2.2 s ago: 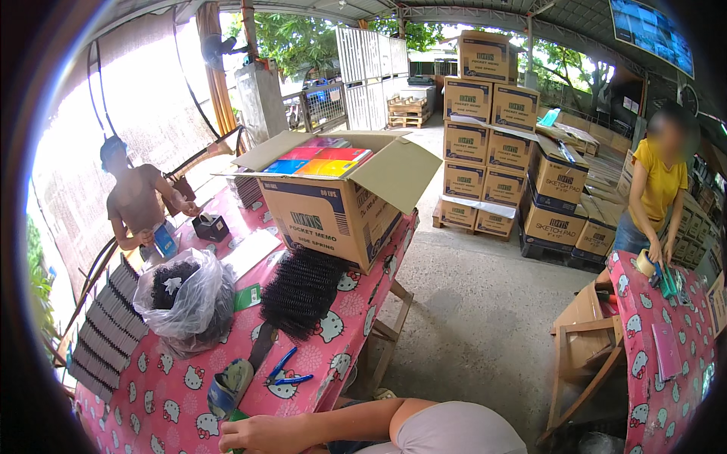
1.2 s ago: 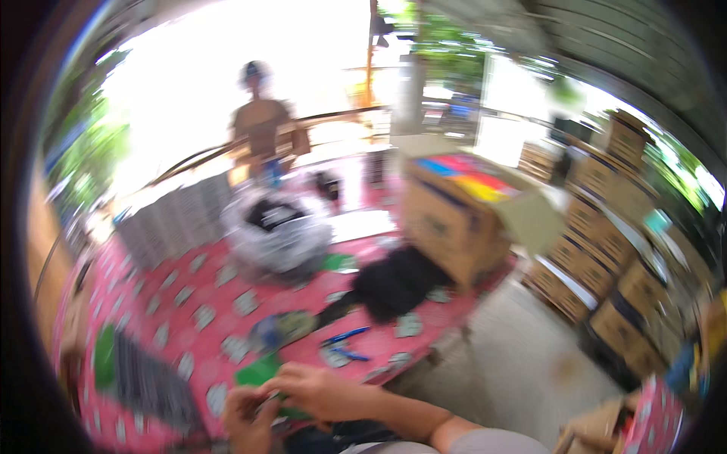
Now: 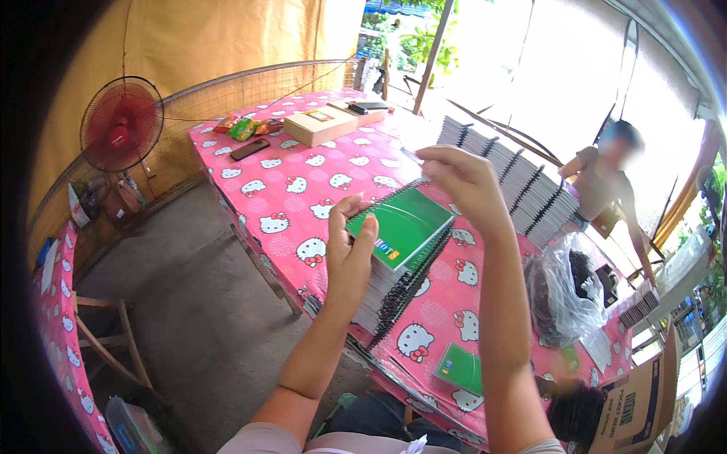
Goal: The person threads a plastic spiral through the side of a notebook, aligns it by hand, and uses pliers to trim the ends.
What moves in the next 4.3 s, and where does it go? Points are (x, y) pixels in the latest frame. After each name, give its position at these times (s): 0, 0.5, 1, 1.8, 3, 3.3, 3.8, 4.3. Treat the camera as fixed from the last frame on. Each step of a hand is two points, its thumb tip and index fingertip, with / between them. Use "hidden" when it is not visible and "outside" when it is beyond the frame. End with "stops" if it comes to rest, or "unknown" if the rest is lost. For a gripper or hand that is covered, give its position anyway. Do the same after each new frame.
green pocket notebook: (460, 369) (460, 369) (472, 373) (486, 375) (482, 376) (482, 377) (480, 378) (464, 364)
left hand: (373, 216)/(360, 196) (336, 255)/(311, 220) (451, 358)/(446, 330) (487, 377)/(489, 368) (489, 381)/(489, 372) (489, 381)/(488, 372) (484, 381)/(485, 372) (483, 373)/(483, 365)
right hand: (418, 169)/(409, 164) (508, 279)/(513, 277) (484, 384)/(498, 382) (551, 386)/(560, 389) (504, 387)/(510, 383) (503, 389)/(507, 381) (493, 384)/(503, 378) (478, 366)/(487, 357)

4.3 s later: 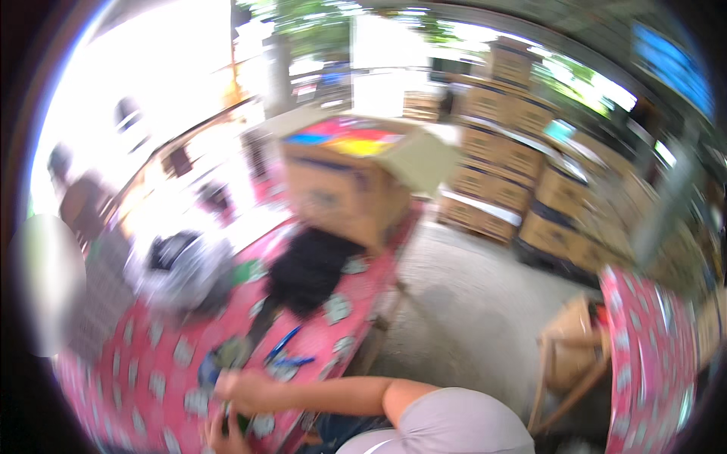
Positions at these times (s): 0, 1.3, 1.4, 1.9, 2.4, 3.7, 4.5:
blue and camouflage slipper: (225, 361) hidden hidden hidden hidden (232, 353) (242, 354)
left hand: (235, 407)/(228, 405) (257, 387)/(254, 377) (256, 388)/(254, 378) (251, 387)/(247, 376) (232, 404)/(226, 392) (249, 411)/(231, 407) (237, 415)/(218, 411)
right hand: (236, 401)/(228, 388) (258, 373)/(256, 357) (257, 373)/(255, 357) (257, 371)/(259, 361) (250, 388)/(242, 371) (254, 358)/(243, 345) (248, 373)/(227, 362)

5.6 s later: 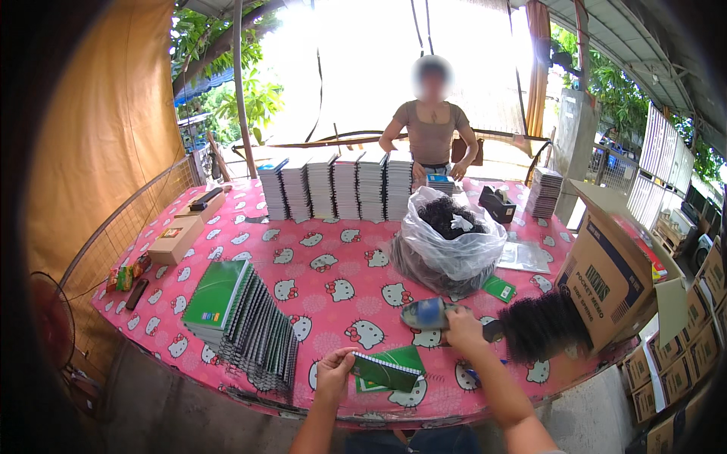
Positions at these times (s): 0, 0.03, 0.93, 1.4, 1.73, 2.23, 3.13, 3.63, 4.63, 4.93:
green pocket notebook: (385, 372) (385, 372) (376, 393) (316, 409) (217, 294) (211, 294) stops
green pocket notebook: (402, 358) (402, 358) (402, 358) (402, 358) (402, 358) (402, 365) (389, 370) (381, 369) (389, 371) (389, 371)
black plastic spiral coil: (387, 363) (387, 362) (383, 384) (298, 336) (245, 296) hidden hidden hidden hidden hidden
black plastic spiral coil: hidden hidden hidden hidden hidden hidden hidden hidden (461, 330) (427, 369)
left hand: (352, 354)/(354, 348) (352, 354)/(354, 348) (367, 391)/(363, 379) (286, 408)/(268, 389) (169, 314)/(180, 297) (191, 419)/(178, 395) (365, 375)/(340, 347) (382, 371)/(372, 353) (400, 372)/(394, 365) (402, 374)/(393, 368)
right hand: (443, 334)/(449, 317) (442, 333)/(447, 316) (370, 389)/(372, 378) (328, 395)/(306, 376) (240, 260)/(242, 245) (407, 349)/(421, 342) (403, 373)/(421, 356) (389, 380)/(401, 367) (472, 327)/(475, 324) (414, 364)/(417, 360)

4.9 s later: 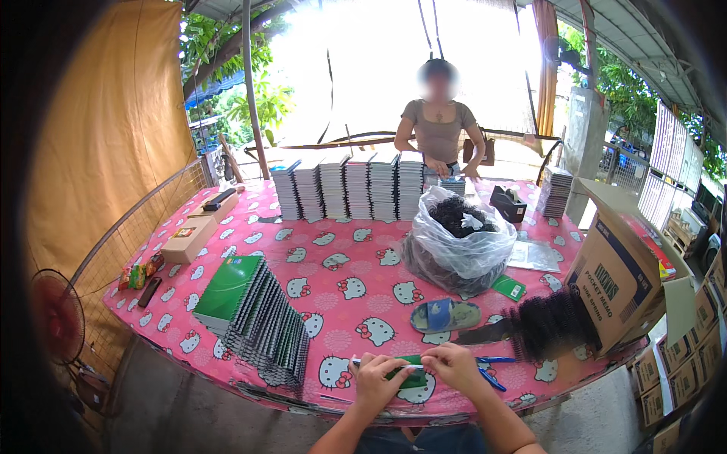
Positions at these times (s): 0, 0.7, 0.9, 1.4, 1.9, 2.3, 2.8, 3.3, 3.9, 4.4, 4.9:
green pocket notebook: (400, 369) (402, 368) (402, 367) (399, 368) (400, 372) (400, 371) (398, 371) (395, 376) (392, 373) (383, 337) (388, 357)
blue and camouflage slipper: (445, 316) (445, 316) (445, 316) (445, 316) (445, 316) (439, 316) (434, 342) (429, 342) (401, 334) (437, 327) (437, 327)
blue-handled pliers: (490, 369) (490, 369) (490, 369) (490, 369) (490, 369) (490, 369) (490, 369) (490, 369) (490, 369) (481, 363) (414, 373)
black plastic spiral coil: (437, 365) (425, 366) (422, 364) (415, 364) (436, 369) (436, 370) (433, 371) (409, 370) (392, 360) (391, 338) (399, 355)
left hand: (413, 370)/(404, 364) (410, 369)/(404, 361) (409, 370)/(403, 361) (408, 369)/(403, 362) (408, 374)/(404, 365) (408, 375)/(399, 363) (407, 373)/(395, 363) (387, 368)/(377, 350) (365, 358)/(362, 345) (384, 365)/(376, 359) (391, 373)/(388, 364)
right hand: (425, 361)/(428, 357) (418, 366)/(421, 357) (419, 365)/(424, 356) (414, 364)/(420, 362) (447, 330)/(450, 326) (451, 329)/(459, 312) (443, 361)/(435, 342) (434, 353)/(424, 334) (412, 344)/(406, 329) (471, 375)/(483, 348) (418, 390)/(422, 372)

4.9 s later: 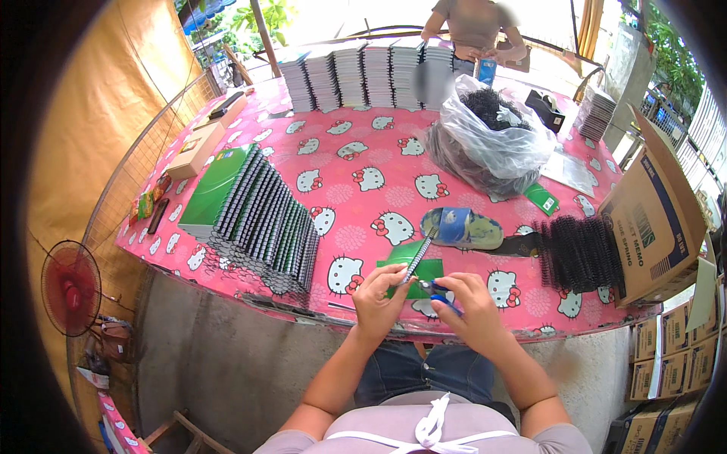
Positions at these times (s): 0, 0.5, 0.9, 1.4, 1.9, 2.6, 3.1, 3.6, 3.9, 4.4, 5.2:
green pocket notebook: (406, 261) (393, 253) (214, 182) stops
blue-handled pliers: (438, 294) (412, 301) (491, 293) (526, 291) stops
black plastic spiral coil: (418, 259) (398, 248) (240, 181) hidden hidden hidden hidden hidden hidden hidden hidden
black plastic spiral coil: hidden hidden hidden hidden hidden hidden hidden hidden (496, 256) (475, 281) (464, 284)
left hand: (408, 280)/(405, 270) (376, 271)/(366, 271) (176, 200)/(173, 211) (169, 250)/(144, 241) (401, 287)/(401, 258) (411, 289)/(397, 263) (425, 287)/(423, 277) (430, 286)/(427, 275) (433, 289)/(429, 277) stops
right hand: (437, 305)/(443, 283) (434, 297)/(434, 287) (474, 289)/(483, 270) (423, 290)/(429, 261) (425, 292)/(437, 271) (418, 291)/(431, 282) (467, 280)/(472, 271) (538, 236)/(545, 228) (480, 265)/(481, 257) (451, 281)/(451, 271) (454, 294)/(451, 285)

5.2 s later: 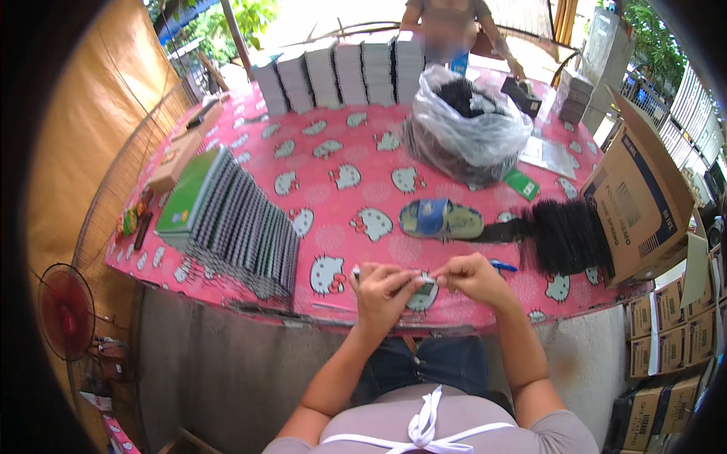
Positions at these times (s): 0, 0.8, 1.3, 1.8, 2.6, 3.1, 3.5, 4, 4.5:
green pocket notebook: (412, 281) (409, 284) (407, 287) (410, 286) (401, 286) (376, 262) (386, 269) stops
blue and camouflage slipper: (441, 220) (441, 220) (441, 220) (440, 265) (403, 255) (439, 216) stops
blue-handled pliers: (500, 267) (500, 267) (500, 267) (500, 267) (500, 267) (471, 276) (403, 313) (396, 319) (391, 328)
black plastic spiral coil: (445, 277) (432, 281) (437, 288) (439, 288) (400, 280) (385, 260) (400, 270) stops
left hand: (418, 284)/(413, 276) (412, 288)/(408, 275) (411, 292)/(407, 279) (413, 292)/(402, 281) (371, 282)/(364, 261) (376, 287)/(370, 277) (394, 295)/(389, 287) (387, 296)/(382, 286) (385, 296)/(379, 289)
right hand: (436, 287)/(432, 278) (422, 285)/(430, 275) (433, 265)/(441, 258) (455, 265)/(447, 247) (433, 254)/(417, 236) (472, 269)/(488, 240) (428, 322)/(429, 295) (419, 322)/(420, 296) (421, 306)/(414, 312)

